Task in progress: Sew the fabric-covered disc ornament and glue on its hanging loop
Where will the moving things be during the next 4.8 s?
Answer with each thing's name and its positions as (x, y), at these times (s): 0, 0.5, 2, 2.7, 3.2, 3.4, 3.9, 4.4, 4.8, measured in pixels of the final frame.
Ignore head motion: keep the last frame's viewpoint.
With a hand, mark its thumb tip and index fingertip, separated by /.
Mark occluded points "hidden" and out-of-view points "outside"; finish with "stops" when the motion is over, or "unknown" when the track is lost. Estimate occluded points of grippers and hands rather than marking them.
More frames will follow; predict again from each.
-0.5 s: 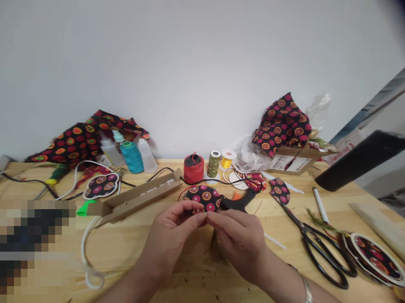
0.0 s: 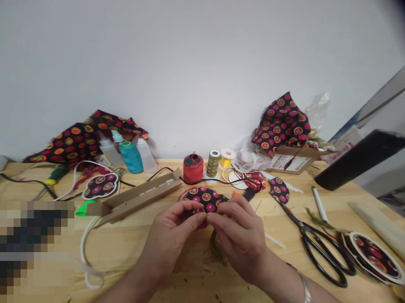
fabric-covered disc ornament with tassel: (204, 201) (205, 205) (203, 212) (203, 210) (204, 209) (203, 209) (203, 208) (206, 222) (207, 217)
left hand: (206, 214)/(203, 209) (203, 210)/(205, 201) (209, 219)/(212, 220) (210, 219)/(211, 221) (211, 223)/(212, 226) (212, 223)/(212, 226) (213, 223)/(212, 226) (215, 225)/(216, 207) (211, 223)/(210, 200)
right hand: (220, 218)/(207, 222) (211, 217)/(208, 218) (208, 219)/(208, 213) (212, 218)/(212, 220) (209, 221)/(205, 212) (209, 221)/(208, 217) (211, 218)/(213, 222) (215, 216)/(215, 220) (216, 213)/(219, 218)

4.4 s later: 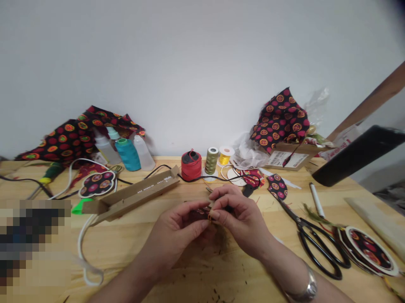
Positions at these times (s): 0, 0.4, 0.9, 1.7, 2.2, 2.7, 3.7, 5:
fabric-covered disc ornament with tassel: (204, 219) (204, 213) (206, 227) stops
left hand: (212, 222)/(213, 203) (209, 220)/(208, 197) (207, 217)/(208, 213) (208, 219)/(214, 219) (205, 216)/(210, 215) (205, 216)/(211, 216) (208, 220)/(215, 222) (203, 220)/(210, 218)
right hand: (212, 212)/(213, 217) (213, 210)/(216, 214) (212, 211)/(216, 214) (211, 211)/(215, 213) (208, 215)/(211, 211) (210, 211)/(212, 214) (207, 219)/(205, 211) (211, 216)/(212, 221)

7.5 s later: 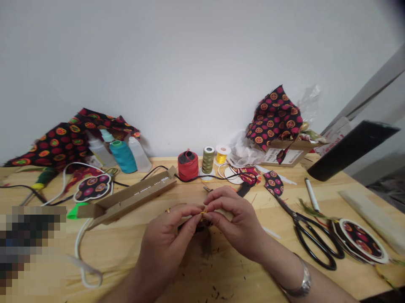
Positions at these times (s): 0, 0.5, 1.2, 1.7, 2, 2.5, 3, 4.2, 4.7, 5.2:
fabric-covered disc ornament with tassel: (201, 226) (201, 236) (198, 236) (194, 239) (191, 237) (189, 231) (189, 228) stops
black hot glue gun: (242, 191) (242, 191) (242, 191) (227, 203) (234, 194) (241, 202) (236, 227) stops
left hand: (198, 217)/(205, 212) (204, 220)/(212, 211) (200, 216)/(204, 216) (197, 210)/(201, 217) (195, 207)/(199, 213) (191, 203)/(195, 209) (191, 203)/(193, 204) (191, 207)/(195, 203) stops
right hand: (208, 212)/(206, 216) (207, 212)/(206, 215) (246, 177)/(236, 173) (236, 200)/(222, 197) (242, 205)/(229, 188) (227, 212)/(230, 213) (227, 238)/(233, 235) (226, 236)/(237, 236) stops

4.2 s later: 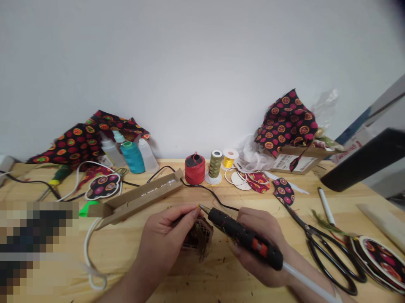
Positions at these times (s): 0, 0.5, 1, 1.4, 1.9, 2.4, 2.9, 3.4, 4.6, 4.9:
fabric-covered disc ornament with tassel: (197, 235) (198, 235) (198, 236) (199, 235) (197, 233) (198, 238) (201, 243) (203, 242) (200, 236) (200, 237)
black hot glue gun: (245, 237) (246, 235) (245, 237) (245, 237) (246, 238) (247, 238) (250, 234) (253, 223) (250, 233) (252, 232)
left hand: (198, 213)/(202, 209) (198, 213)/(202, 209) (198, 212)/(203, 210) (198, 213)/(203, 211) (199, 213)/(203, 209) (200, 211)/(204, 212) (200, 215)/(206, 217) (201, 216)/(206, 217) (199, 217)/(204, 212) (201, 215)/(205, 211)
right hand: (234, 246)/(246, 248) (235, 245)/(245, 247) (234, 246)/(246, 247) (234, 246)/(246, 247) (235, 246)/(245, 246) (237, 247)/(247, 246) (238, 243)/(249, 243) (242, 234)/(249, 241) (239, 244)/(253, 247) (240, 242)/(254, 247)

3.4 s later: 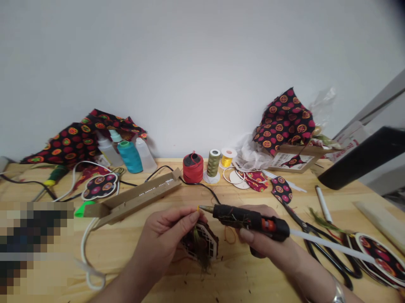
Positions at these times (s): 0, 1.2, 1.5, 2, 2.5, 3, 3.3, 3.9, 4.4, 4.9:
fabric-covered disc ornament with tassel: (201, 241) (198, 236) (198, 236) (197, 235) (196, 233) (195, 234) (197, 238) (196, 236) (196, 235) (199, 246)
black hot glue gun: (250, 221) (248, 232) (249, 230) (247, 233) (242, 211) (238, 217) (234, 217) (234, 217) (238, 213) (242, 196)
left hand: (198, 215)/(203, 217) (197, 216)/(202, 211) (198, 215)/(203, 210) (197, 215)/(202, 210) (196, 212)/(199, 210) (195, 211)/(199, 209) (198, 214)/(202, 213) (196, 212)/(200, 212) (197, 209)/(201, 212) (203, 215)/(207, 222)
right hand: (239, 232)/(247, 239) (236, 242)/(250, 246) (237, 241)/(251, 245) (237, 240)/(249, 245) (250, 211)/(247, 206) (248, 204)/(240, 208) (236, 209)/(223, 207) (242, 204)/(241, 215) (263, 223)/(251, 212) (219, 199)/(215, 202)

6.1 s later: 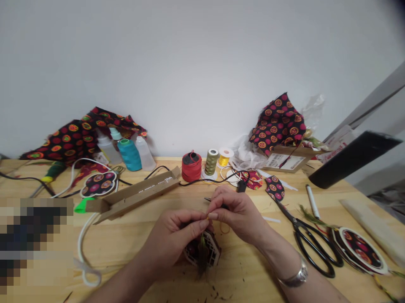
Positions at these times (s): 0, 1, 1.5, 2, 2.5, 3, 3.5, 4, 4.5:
fabric-covered disc ornament with tassel: (202, 249) (202, 248) (202, 248) (204, 248) (203, 247) (202, 247) (203, 248) (200, 238) (198, 226)
left hand: (209, 222)/(213, 227) (208, 218)/(211, 224) (207, 216)/(210, 227) (208, 218)/(212, 226) (208, 219)/(212, 224) (210, 224)/(216, 227) (210, 226)/(218, 228) (204, 212)/(206, 217) (197, 205)/(200, 202)
right hand: (206, 213)/(209, 217) (208, 212)/(206, 210) (248, 182)/(235, 182) (208, 212)/(208, 211) (210, 210)/(212, 216) (215, 215)/(213, 222) (209, 217)/(214, 225) (225, 194)/(224, 193) (207, 214)/(204, 211)

